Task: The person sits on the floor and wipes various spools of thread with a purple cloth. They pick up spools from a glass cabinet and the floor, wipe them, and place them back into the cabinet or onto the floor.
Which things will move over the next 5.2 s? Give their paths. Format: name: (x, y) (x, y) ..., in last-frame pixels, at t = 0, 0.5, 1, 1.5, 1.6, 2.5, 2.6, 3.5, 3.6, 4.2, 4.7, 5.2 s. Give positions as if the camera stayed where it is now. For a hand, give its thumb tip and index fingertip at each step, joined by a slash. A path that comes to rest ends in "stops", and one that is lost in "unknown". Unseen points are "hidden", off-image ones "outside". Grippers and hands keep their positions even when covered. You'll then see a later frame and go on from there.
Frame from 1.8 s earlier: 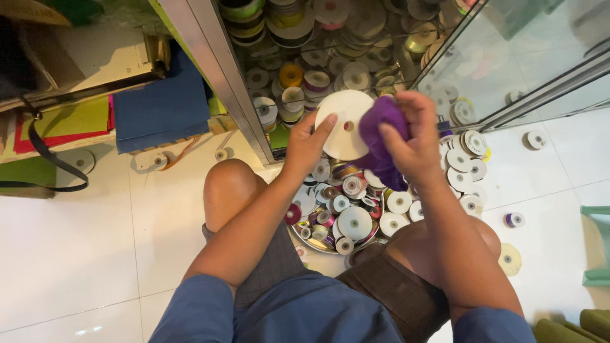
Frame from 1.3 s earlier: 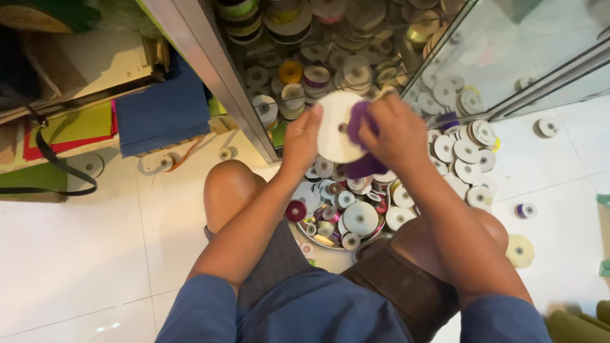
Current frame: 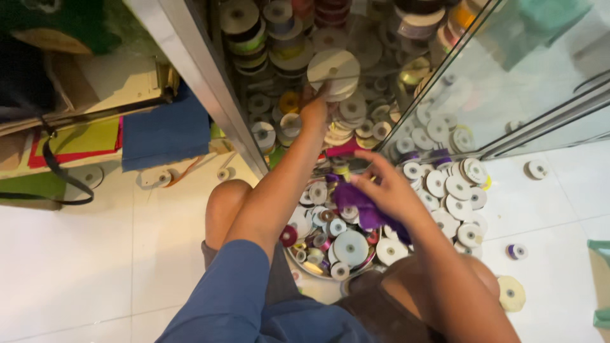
purple cloth: (364, 205) (353, 205) (357, 206) (360, 179) (359, 159) (334, 258) (335, 266) (336, 274) (333, 276) (332, 279) (336, 279) (352, 255)
large white ribbon spool: (334, 72) (330, 34) (334, 29) (334, 29) (334, 29) hidden hidden hidden hidden hidden hidden hidden
pink ribbon spool: hidden hidden hidden hidden hidden (471, 233) (471, 233) (471, 233) (471, 233) (471, 233) (485, 219) (406, 189)
left hand: (330, 76)/(318, 82) (328, 35)/(317, 51) (368, 56)/(369, 63) (354, 94)/(358, 97) (341, 130)/(359, 133) (345, 255)/(338, 266) (352, 257)/(341, 270) (355, 275)/(342, 287) (351, 278)/(340, 287) (347, 279)/(331, 287) (348, 279)/(337, 288) (360, 257)/(345, 263)
right hand: (354, 188)/(355, 160) (343, 197)/(339, 174) (343, 196)/(340, 176) (354, 171)/(352, 151) (369, 147)/(373, 127) (484, 311)/(487, 312) (478, 301)/(474, 305) (510, 322)/(504, 322) (500, 315)/(494, 316) (489, 217)/(497, 223) (481, 218)/(502, 216) (405, 194)/(408, 175)

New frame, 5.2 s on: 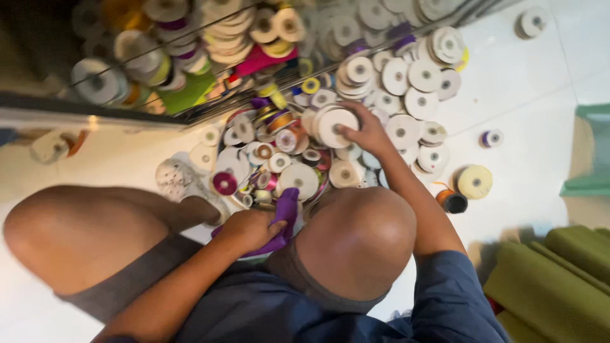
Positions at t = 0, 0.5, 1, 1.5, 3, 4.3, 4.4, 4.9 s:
purple cloth: (278, 223) (237, 229) (220, 237) (192, 239) (127, 89) (149, 206) (185, 171) (228, 96)
brown ribbon spool: hidden hidden (322, 171) (347, 134) (205, 105) (157, 111) (100, 106) (117, 96)
pink ribbon spool: (335, 127) (291, 163) stops
left hand: (286, 226)/(274, 231) (238, 245)/(230, 249) (226, 246)/(220, 252) (199, 239)/(192, 227) (134, 107)/(143, 69) (154, 155)/(155, 136) (127, 135)/(138, 126) (161, 125)/(104, 67)
right hand: (335, 133)/(338, 104) (312, 135)/(303, 116) (321, 182)/(316, 156) (351, 148)/(355, 115) (191, 137)/(205, 89) (192, 175)/(194, 106) (187, 174)/(181, 135) (228, 77)/(246, 72)

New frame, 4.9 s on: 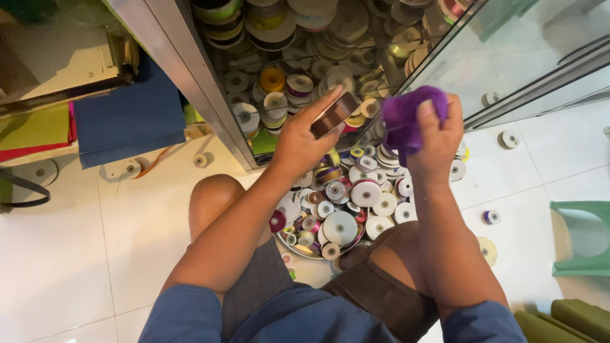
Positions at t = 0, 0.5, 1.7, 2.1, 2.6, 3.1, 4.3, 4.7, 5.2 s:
purple cloth: (410, 119) (372, 122) (366, 172) (366, 166) (361, 171) (364, 173) (372, 170) (376, 160) (347, 133)
brown ribbon spool: (334, 113) (339, 122) (344, 126) (342, 120) (339, 119) (338, 117) (350, 127) (349, 127) (331, 134)
left hand: (342, 135)/(339, 97) (340, 143)/(351, 104) (339, 144)/(353, 114) (334, 143)/(348, 109) (327, 139)/(344, 111) (322, 138)/(343, 109) (352, 147)/(361, 125) (348, 148)/(353, 114) (344, 154)/(344, 139)
right hand: (421, 108)/(423, 109) (371, 133)/(369, 113) (363, 135)/(364, 134) (374, 132)/(379, 131) (355, 139)/(361, 122) (353, 143)/(358, 139) (368, 134)/(369, 124) (395, 111)/(382, 112) (324, 158)/(338, 139)

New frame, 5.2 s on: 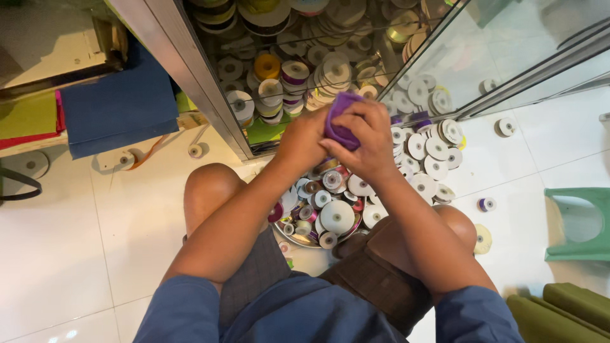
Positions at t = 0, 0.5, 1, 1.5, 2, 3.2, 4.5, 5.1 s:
purple cloth: (343, 120) (349, 120) (347, 162) (351, 142) (346, 125) (345, 135) (357, 126) (354, 137)
brown ribbon spool: (327, 122) (331, 124) (350, 117) (339, 119) (327, 125) (325, 104) (337, 111) (329, 99)
left hand: (341, 142)/(340, 127) (338, 139)/(343, 114) (361, 143)/(360, 98) (340, 120)/(348, 104) (333, 118)/(338, 112) (323, 104)/(316, 90) (328, 107)/(337, 101) (314, 98)/(321, 95)
right hand: (321, 146)/(335, 127) (340, 128)/(344, 121) (370, 108)/(351, 114) (368, 109)/(357, 106) (344, 137)/(343, 117) (344, 114)/(353, 101) (362, 115)/(363, 100) (365, 109)/(367, 101)

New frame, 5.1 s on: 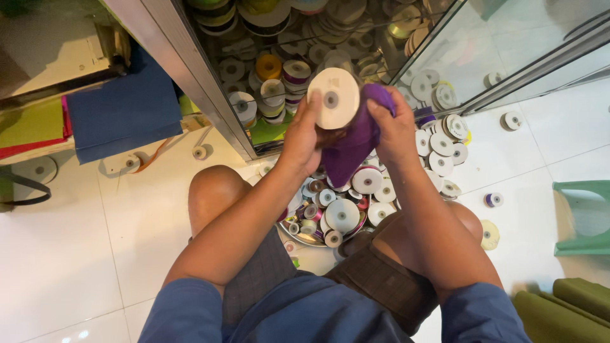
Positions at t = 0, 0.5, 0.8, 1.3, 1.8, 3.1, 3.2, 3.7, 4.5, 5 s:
purple cloth: (358, 135) (353, 145) (350, 141) (351, 142) (360, 144) (367, 128) (355, 132) (323, 161) (267, 174) (278, 176)
brown ribbon spool: (333, 98) (344, 105) (340, 94) (330, 93) (347, 106) (347, 100) (323, 95) (325, 114) outside hidden
left hand: (318, 97)/(324, 94) (341, 115)/(334, 94) (344, 116)/(330, 91) (329, 105)/(316, 81) (340, 112)/(331, 92) (337, 107)/(342, 104) (310, 101)/(319, 100) (311, 116)/(319, 117) (334, 201)/(319, 197) (340, 206)/(328, 203)
right hand: (369, 107)/(371, 99) (373, 104)/(374, 95) (366, 108)/(370, 95) (344, 127)/(359, 101) (357, 118)/(372, 91) (390, 93)/(386, 91) (386, 100)/(375, 117) (355, 100)/(337, 116) outside outside

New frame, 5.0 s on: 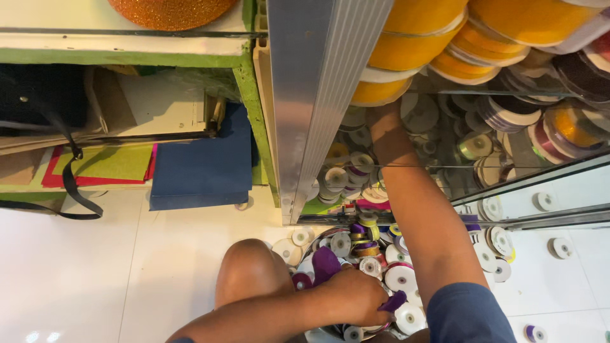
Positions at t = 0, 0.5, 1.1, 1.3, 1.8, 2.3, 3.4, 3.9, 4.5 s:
purple cloth: (329, 267) (329, 264) (329, 297) (326, 290) (336, 283) (427, 244) (448, 238) (443, 251) (418, 246)
pink ribbon spool: (401, 280) (401, 280) (401, 280) (401, 280) (400, 278) (422, 215) (450, 248) (442, 258) (439, 263)
left hand: (392, 323)/(375, 311) (397, 317)/(377, 307) outside outside/(348, 341) outside/(356, 329) (439, 266)/(451, 239) (452, 245)/(452, 210) (456, 275)/(469, 251) (436, 274)/(449, 254)
right hand: (420, 46)/(387, 18) (361, 92)/(371, 80) (452, 227)/(442, 234) (427, 252)/(428, 248) (395, 285)/(407, 274) (450, 233)/(432, 223) (448, 258)/(447, 235) (443, 262)/(433, 238) (423, 287)/(432, 261)

